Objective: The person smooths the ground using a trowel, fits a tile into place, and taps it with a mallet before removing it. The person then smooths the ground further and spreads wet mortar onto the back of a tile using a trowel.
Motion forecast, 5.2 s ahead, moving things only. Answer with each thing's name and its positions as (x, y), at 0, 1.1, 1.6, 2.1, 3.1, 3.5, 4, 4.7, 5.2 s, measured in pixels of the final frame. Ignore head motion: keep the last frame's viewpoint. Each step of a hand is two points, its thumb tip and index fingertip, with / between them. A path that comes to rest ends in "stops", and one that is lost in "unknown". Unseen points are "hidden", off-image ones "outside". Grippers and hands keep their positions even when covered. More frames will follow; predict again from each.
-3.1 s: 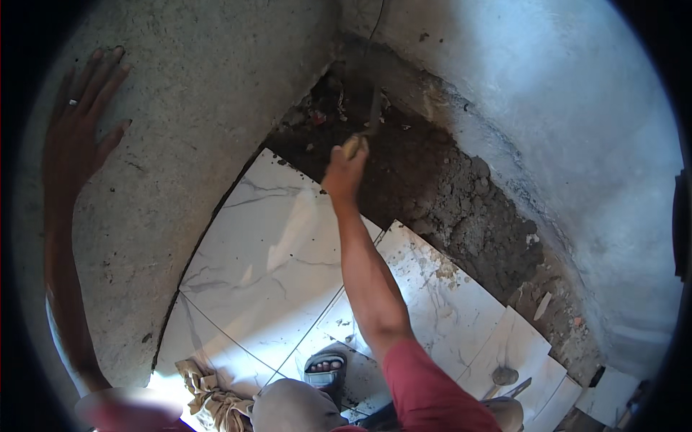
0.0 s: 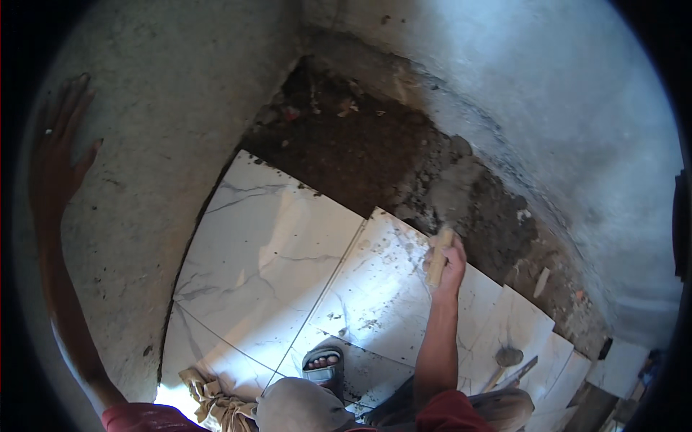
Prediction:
metal trowel with wooden handle: (447, 219) (324, 109) (321, 94) (412, 170) (434, 127) (462, 159) (449, 178) (422, 166) (445, 169)
right hand: (444, 249)/(442, 232) (331, 137)/(338, 117) (321, 133)/(325, 110) (395, 202)/(406, 184) (438, 156)/(439, 141) (469, 201)/(476, 181) (444, 203)/(458, 199) (415, 185)/(425, 184) (440, 188)/(438, 197)

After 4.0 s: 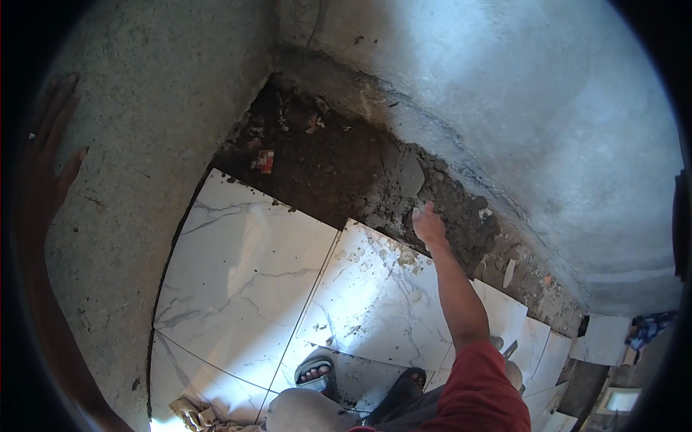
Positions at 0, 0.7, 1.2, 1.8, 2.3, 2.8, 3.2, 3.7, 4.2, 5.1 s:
metal trowel with wooden handle: (414, 186) (389, 176) (410, 177) (416, 225) (417, 231) (461, 236) (462, 262) (460, 251) (456, 260) (435, 178)
large stained white marble-pattern tile: (378, 294) (378, 294) (378, 294) (378, 294) (378, 294) (378, 294) (378, 294) (382, 300) (382, 309) (384, 310)
right hand: (412, 209)/(424, 204) (383, 195)/(392, 193) (407, 196)/(405, 204) (418, 244)/(416, 250) (423, 252)/(430, 251) (469, 254)/(471, 260) (462, 294)/(472, 284) (455, 277)/(464, 271) (455, 286)/(464, 279) (433, 205)/(441, 191)

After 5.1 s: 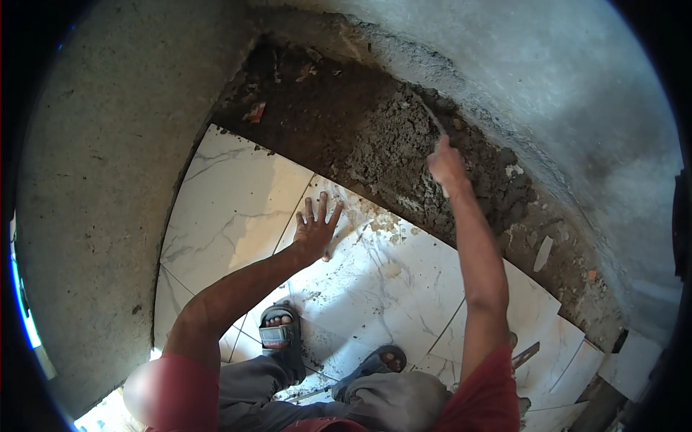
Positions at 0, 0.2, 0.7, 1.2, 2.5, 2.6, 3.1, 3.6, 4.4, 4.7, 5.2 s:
metal trowel with wooden handle: (437, 123) (401, 156) (389, 168) (382, 173) (469, 210) (447, 198) (380, 153) (381, 136) (366, 168) (364, 170) (382, 159)
right hand: (434, 156)/(447, 140) (409, 190)/(418, 175) (398, 205)/(405, 187) (396, 205)/(402, 192) (456, 227)/(461, 231) (435, 218)/(443, 220) (389, 185)/(397, 175) (397, 179)/(397, 165) (390, 196)/(390, 195) (387, 195)/(394, 189) (399, 176)/(408, 176)

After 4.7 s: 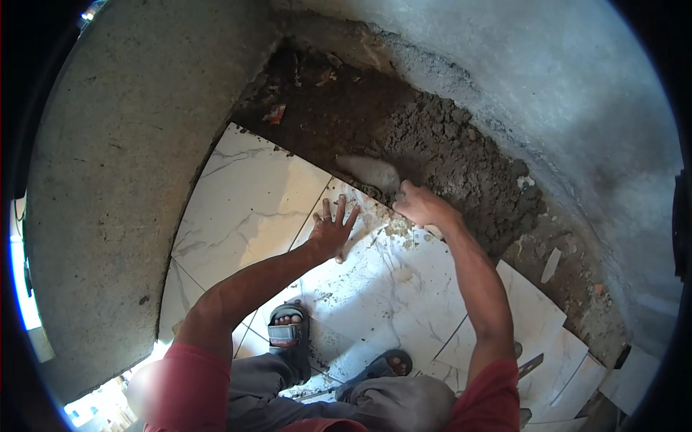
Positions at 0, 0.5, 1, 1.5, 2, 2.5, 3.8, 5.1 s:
metal trowel with wooden handle: (381, 177) (399, 168) (391, 183) (421, 187) (396, 181) (375, 176) (406, 119) (510, 188)
right hand: (402, 204)/(409, 197) (415, 185)/(424, 186) (416, 187)/(429, 192) (448, 207)/(454, 205) (423, 187)/(430, 187) (409, 174)/(416, 176) (417, 125)/(409, 134) (511, 195)/(500, 198)

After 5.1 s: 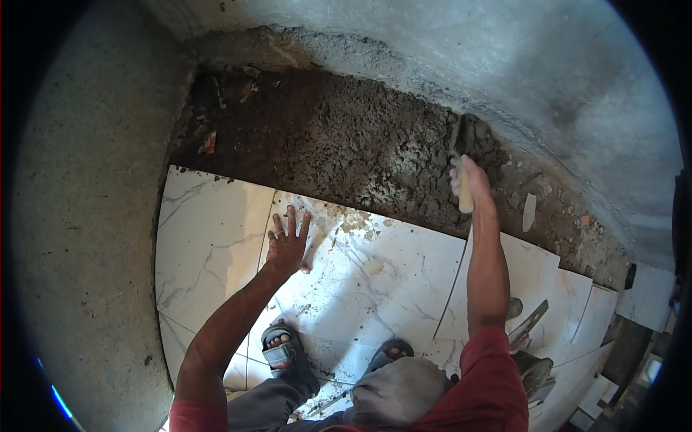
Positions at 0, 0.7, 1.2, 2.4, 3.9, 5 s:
metal trowel with wooden handle: (456, 148) (452, 144) (314, 98) (466, 153) (440, 139) (435, 221)
left hand: (306, 271)/(306, 213) (305, 272)/(305, 213) (306, 272)/(306, 214) (304, 271)/(304, 213) (307, 272)/(305, 213) (284, 176)/(291, 166)
right hand: (459, 156)/(450, 161) (460, 156)/(449, 162) (316, 108)/(315, 116) (477, 171)/(465, 172) (434, 161)/(441, 159) (431, 267)/(445, 248)

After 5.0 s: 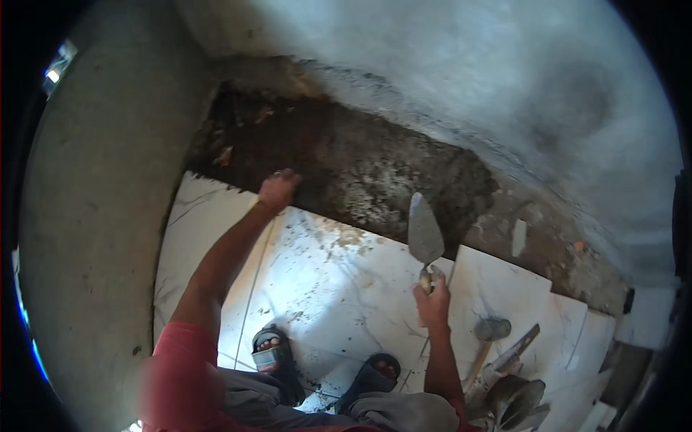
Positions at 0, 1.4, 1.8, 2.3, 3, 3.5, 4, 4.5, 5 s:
metal trowel with wooden handle: (426, 243) (451, 233) (450, 213) (427, 214) (438, 217) (419, 218) (410, 224) (405, 190) (413, 222)
left hand: (293, 194)/(299, 186) (292, 271)/(300, 219) (293, 272)/(299, 220) (291, 270)/(301, 219) (295, 270)/(303, 218) stops
right hand: (420, 286)/(435, 269) (467, 265)/(470, 253) (468, 250)/(469, 236) (456, 237)/(455, 228) (464, 243)/(461, 233) (444, 244)/(442, 234) (437, 243)/(434, 235) (432, 215)/(430, 208) (439, 242)/(438, 234)

